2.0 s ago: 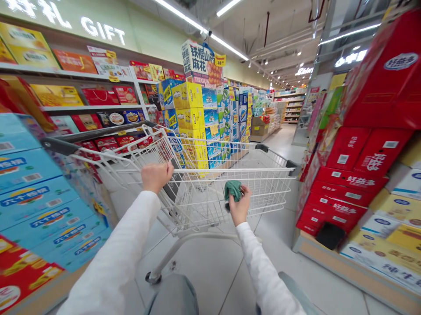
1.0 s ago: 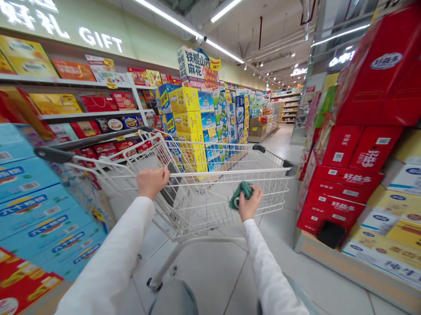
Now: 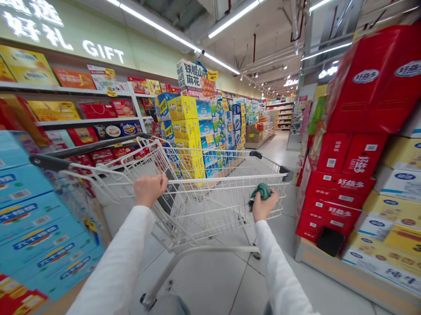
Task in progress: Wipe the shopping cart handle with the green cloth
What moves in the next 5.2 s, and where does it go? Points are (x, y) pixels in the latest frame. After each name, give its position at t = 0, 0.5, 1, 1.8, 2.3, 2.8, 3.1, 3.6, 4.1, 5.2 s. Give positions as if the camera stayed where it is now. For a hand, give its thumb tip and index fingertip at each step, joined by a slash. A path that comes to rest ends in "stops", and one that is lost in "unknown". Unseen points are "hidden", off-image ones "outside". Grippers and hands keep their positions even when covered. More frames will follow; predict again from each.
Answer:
green cloth: (261, 192) (208, 211) (215, 201) (274, 196) (188, 201) (259, 185) (247, 183) (276, 178) (265, 193) (202, 272)
white wire shopping cart: (197, 194) (197, 196) (188, 202) (188, 202) (189, 200) (187, 203) (188, 200) (193, 197) (189, 201) (190, 227)
left hand: (164, 176)/(161, 184) (167, 176)/(164, 183) (167, 176)/(167, 183) (161, 178)/(162, 184) (160, 178)/(161, 185) (157, 179)/(156, 186) (155, 179)/(153, 186) (154, 177)/(152, 185) (164, 175)/(146, 176) (182, 256)/(183, 262)
right hand: (260, 194)/(267, 189) (212, 215)/(210, 207) (214, 205)/(217, 198) (273, 196)/(283, 192) (196, 209)/(188, 197) (257, 188)/(256, 177) (252, 188)/(244, 179) (283, 183)/(275, 178) (274, 199)/(262, 194) (212, 262)/(201, 258)

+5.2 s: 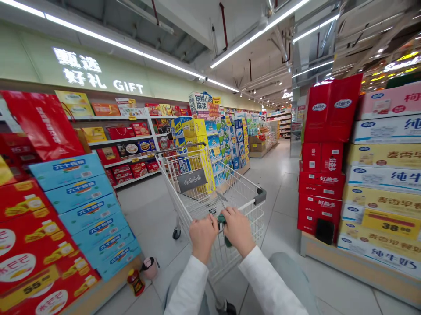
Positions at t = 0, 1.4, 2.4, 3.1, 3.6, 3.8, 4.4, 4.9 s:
green cloth: (223, 224) (214, 209) (224, 213) (219, 212) (241, 207) (243, 209) (255, 209) (221, 218)
white wire shopping cart: (214, 201) (219, 194) stops
left hand: (212, 214)/(211, 223) (202, 199)/(200, 205) (208, 216)/(205, 209) (203, 218)/(206, 215) (205, 214)/(204, 216) (205, 214)/(205, 216) (202, 212)/(202, 215) (206, 214)/(205, 215)
right hand: (228, 219)/(222, 218) (217, 206)/(209, 200) (229, 217)/(223, 209) (226, 217)/(217, 208) (245, 210)/(238, 202) (249, 210)/(242, 202) (256, 214)/(252, 205) (226, 222)/(222, 213)

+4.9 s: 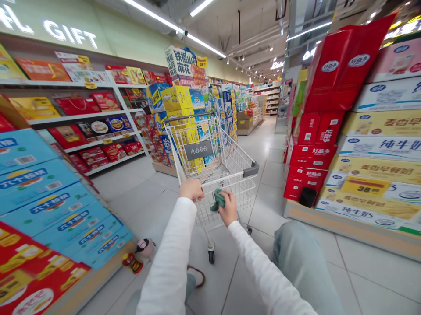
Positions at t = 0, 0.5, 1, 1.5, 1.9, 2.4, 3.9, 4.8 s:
green cloth: (218, 199) (236, 189) (214, 208) (213, 204) (235, 194) (224, 201) (224, 202) (225, 205)
right hand: (223, 203)/(218, 195) (231, 194)/(239, 184) (217, 205)/(218, 194) (219, 200)/(222, 196) (237, 194)/(241, 190) (230, 198)/(231, 195) (226, 206)/(220, 198) (226, 205)/(221, 197)

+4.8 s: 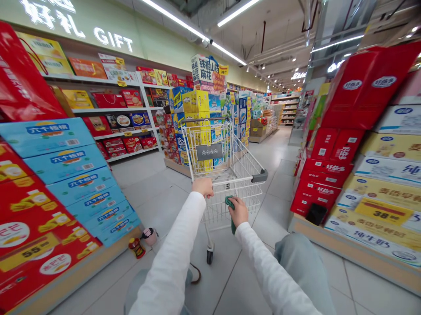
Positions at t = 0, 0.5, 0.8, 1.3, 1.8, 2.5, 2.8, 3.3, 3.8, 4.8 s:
green cloth: (230, 207) (224, 206) (221, 208) (230, 199) (248, 181) (234, 181) (253, 189) (223, 200) (264, 184) (210, 199)
white wire shopping cart: (224, 175) (224, 177) (223, 176) (222, 178) (222, 176) (222, 177) (222, 178) (223, 177) (223, 176) (202, 172)
left hand: (210, 196)/(209, 197) (209, 196)/(209, 196) (210, 196)/(209, 196) (208, 197)/(207, 198) (207, 196)/(206, 198) (208, 198)/(207, 199) (209, 198)/(207, 199) (208, 197)/(207, 199) (209, 196)/(207, 199) (165, 167)/(161, 172)
right hand: (231, 206)/(228, 198) (226, 207)/(222, 199) (222, 208)/(218, 200) (229, 201)/(225, 191) (247, 183)/(242, 174) (238, 183)/(232, 179) (249, 181)/(243, 178) (221, 191)/(214, 182) (257, 173)/(252, 171) (204, 186)/(205, 184)

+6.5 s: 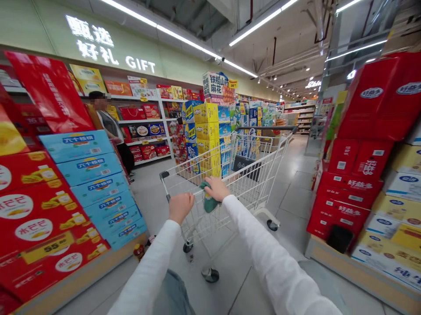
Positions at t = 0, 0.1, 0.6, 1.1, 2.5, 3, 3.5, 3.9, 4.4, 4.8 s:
green cloth: (209, 199) (217, 195) (204, 210) (222, 187) (231, 192) (226, 183) (280, 175) (253, 185) (244, 196) (261, 189)
white wire shopping cart: (224, 191) (226, 188) (238, 189) (240, 187) (231, 187) (230, 193) (234, 191) (232, 192) (229, 190) (230, 189)
left hand: (190, 194)/(187, 202) (189, 194)/(185, 203) (196, 194)/(193, 200) (197, 192)/(194, 198) (181, 188)/(178, 194) (173, 187)/(170, 195) (211, 179)/(209, 190) (211, 198)/(208, 199) (212, 198)/(212, 198) (212, 197)/(212, 198)
right hand: (206, 187)/(205, 183) (218, 182)/(216, 179) (209, 200)/(202, 192) (225, 193)/(219, 184) (226, 182)/(223, 179) (227, 183)/(223, 178) (274, 173)/(270, 168) (254, 181)/(249, 174) (246, 193)/(236, 185) (264, 191)/(268, 177)

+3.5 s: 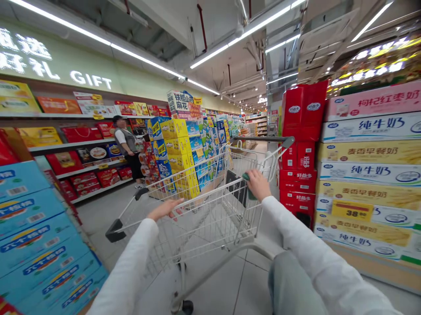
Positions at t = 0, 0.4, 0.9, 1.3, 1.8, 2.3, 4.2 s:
green cloth: (248, 182) (227, 195) (221, 208) (235, 197) (225, 206) (218, 203) (177, 234)
left hand: (186, 199)/(185, 210) (187, 219)/(185, 221) (190, 218)/(189, 219) (190, 218)/(189, 219) (190, 217)/(189, 218) (191, 218)/(190, 218) (165, 219)/(162, 227)
right hand: (243, 181)/(239, 176) (227, 191)/(222, 186) (223, 205)/(212, 199) (238, 199)/(239, 185) (235, 197)/(237, 187) (223, 203)/(224, 192) (182, 238)/(171, 232)

